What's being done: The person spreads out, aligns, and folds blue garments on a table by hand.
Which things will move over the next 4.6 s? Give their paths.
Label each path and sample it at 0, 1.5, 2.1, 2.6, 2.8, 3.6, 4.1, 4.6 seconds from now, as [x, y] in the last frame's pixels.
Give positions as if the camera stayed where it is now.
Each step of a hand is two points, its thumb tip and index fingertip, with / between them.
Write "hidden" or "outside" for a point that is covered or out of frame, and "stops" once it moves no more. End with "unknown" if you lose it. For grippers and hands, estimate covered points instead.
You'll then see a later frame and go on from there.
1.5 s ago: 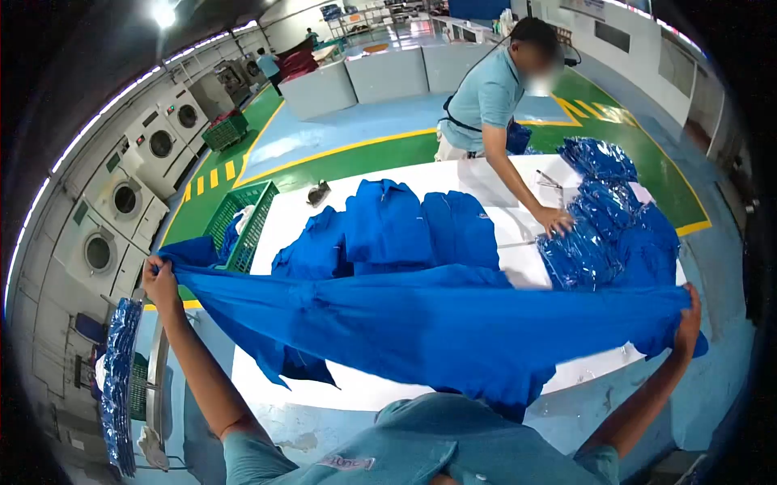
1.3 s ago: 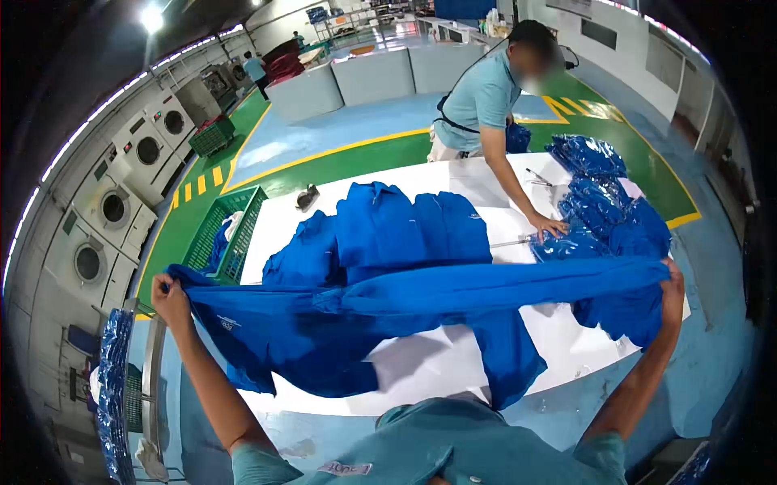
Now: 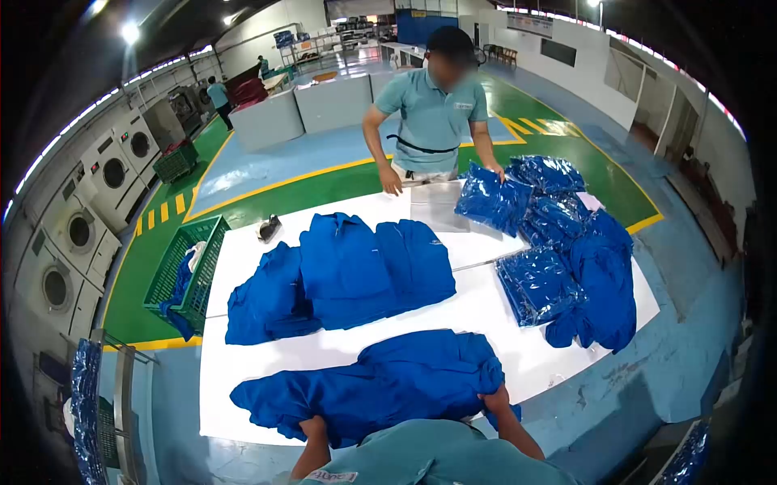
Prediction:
blue coverall: [382, 388] [380, 360] [380, 360] [378, 352] [379, 352] [377, 364] [297, 348] [351, 391]
left hand: [309, 410]/[311, 421] [215, 358]/[248, 316] outside/[123, 285] [324, 391]/[308, 383] [329, 421]/[304, 409] [224, 358]/[221, 349] [100, 291]/[97, 270] [190, 428]/[196, 422]
right hand: [479, 397]/[495, 378] [611, 305]/[543, 244] [609, 478]/[561, 455] [471, 396]/[493, 374] [467, 415]/[482, 393] [543, 307]/[543, 305] [607, 163]/[607, 160] [592, 283]/[594, 284]

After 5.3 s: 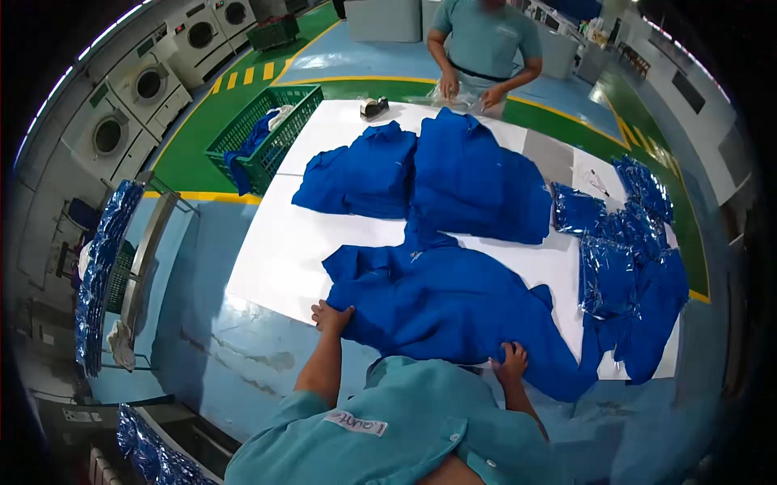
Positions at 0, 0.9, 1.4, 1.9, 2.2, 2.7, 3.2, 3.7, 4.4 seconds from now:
blue coverall: [437, 303] [445, 315] [453, 352] [456, 325] [448, 278] [453, 280] [464, 296] [455, 291] [433, 296]
left hand: [350, 307]/[324, 304] [336, 323]/[338, 334] [151, 344]/[152, 329] [210, 217]/[209, 217] [332, 221]/[307, 225] [381, 313]/[351, 291] [350, 306]/[320, 284] [395, 299]/[379, 275] [345, 299]/[327, 278]
right hand: [491, 358]/[507, 344] [551, 331]/[559, 323] [619, 349]/[621, 342] [625, 305]/[623, 298] [570, 275]/[583, 257] [520, 362]/[535, 352] [613, 309]/[613, 298] [552, 325]/[577, 312] [561, 343]/[579, 328]

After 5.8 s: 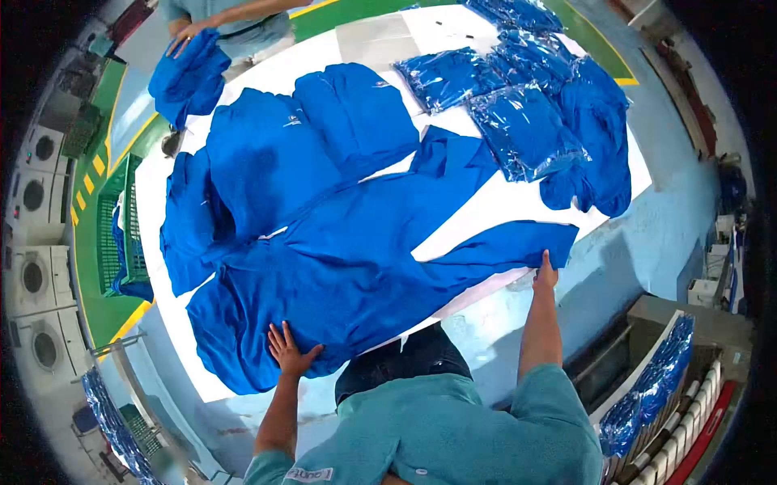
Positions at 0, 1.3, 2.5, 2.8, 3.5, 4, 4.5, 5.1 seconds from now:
blue coverall: [358, 273] [418, 256] [286, 327] [283, 325] [290, 316] [287, 322] [288, 326] [276, 333]
left hand: [322, 345]/[286, 323] [449, 333]/[440, 296] [235, 382]/[244, 363] [240, 377]/[236, 371] [247, 375]/[231, 379] [212, 394]/[207, 389] [222, 395]/[220, 396] [220, 393]/[218, 391]
right hand: [550, 254]/[550, 257] [574, 214]/[566, 211] [300, 411]/[280, 406] [361, 356]/[352, 343] [391, 334]/[390, 298] unknown

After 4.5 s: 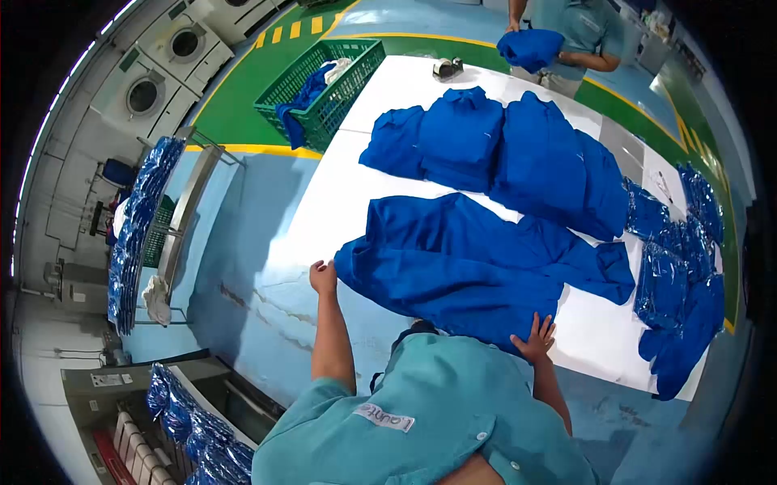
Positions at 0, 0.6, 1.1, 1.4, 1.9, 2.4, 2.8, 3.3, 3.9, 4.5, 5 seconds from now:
blue coverall: [459, 267] [448, 263] [449, 266] [447, 267] [448, 271] [454, 265] [462, 266] [462, 264] [460, 267] [433, 262] [409, 262]
left hand: [331, 261]/[322, 261] [338, 258]/[335, 255] [325, 292]/[321, 290] [353, 281]/[346, 284] [334, 222]/[331, 228] [359, 270]/[352, 283] [318, 249]/[326, 251] [359, 219]/[357, 226] [422, 289]/[414, 275] [393, 293]/[390, 294] [375, 297]/[378, 301]
right hand: [511, 337]/[538, 314] [514, 337]/[538, 313] [513, 335]/[537, 312] [513, 332]/[537, 312] [515, 334]/[537, 312] [514, 355]/[536, 339] [511, 354]/[535, 337] [518, 351]/[536, 337] [523, 354]/[536, 341] [434, 266]/[437, 246] [401, 229]/[406, 236]

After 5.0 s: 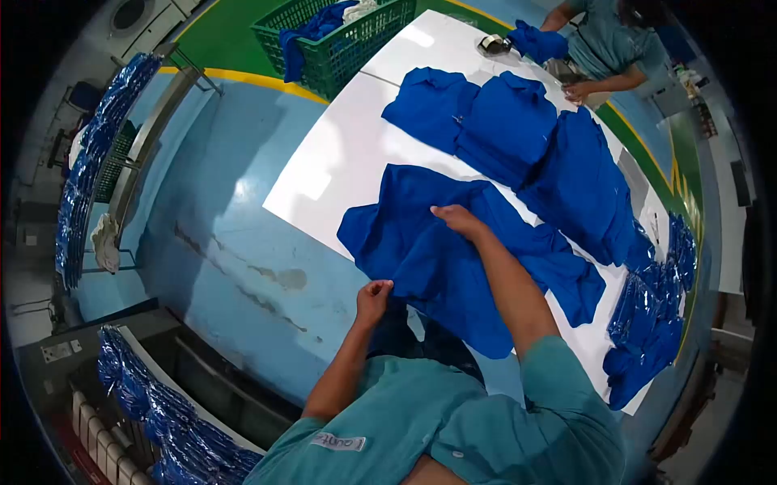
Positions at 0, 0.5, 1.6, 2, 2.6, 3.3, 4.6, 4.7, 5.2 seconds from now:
blue coverall: [437, 252] [450, 256] [491, 261] [502, 260] [522, 254] [524, 230] [474, 221] [470, 225] [465, 229]
left hand: [392, 285]/[392, 289] [398, 286]/[398, 277] [433, 199]/[409, 195] [425, 178]/[410, 182] [424, 83]/[417, 85] [452, 189]/[446, 165] [387, 105]/[395, 107] [378, 116]/[388, 120] [421, 246]/[408, 241]
right hand: [435, 213]/[436, 220] [458, 250]/[458, 230] [591, 304]/[581, 319] [601, 308]/[597, 311] [611, 313]/[606, 308] [666, 300]/[668, 280] [528, 269]/[549, 255] [529, 277]/[553, 266] [513, 317]/[535, 312]

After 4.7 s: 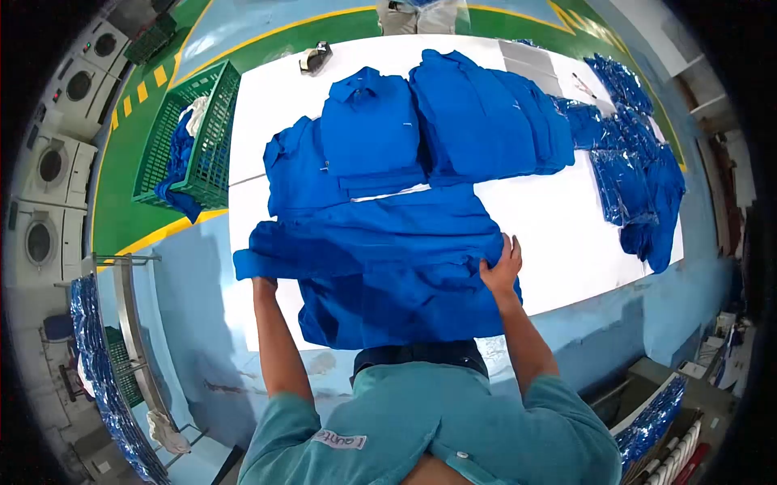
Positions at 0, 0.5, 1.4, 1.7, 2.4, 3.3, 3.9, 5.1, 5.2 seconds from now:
blue coverall: [398, 267] [401, 267] [384, 273] [384, 274] [395, 275] [385, 276] [388, 274] [396, 276] [396, 275]
left hand: [259, 238]/[271, 230] [375, 310]/[364, 312] [317, 325]/[313, 330] [267, 290]/[279, 296] [335, 314]/[336, 323] [280, 302]/[281, 309] [344, 230]/[334, 234] [346, 260]/[338, 259] [343, 256]/[336, 254]
right hand: [489, 260]/[504, 235] [499, 304]/[516, 286] [496, 306]/[516, 287] [493, 306]/[512, 289] [499, 300]/[516, 285] [483, 288]/[504, 269] [460, 294]/[472, 269] [471, 237]/[475, 230] [464, 247]/[471, 244]

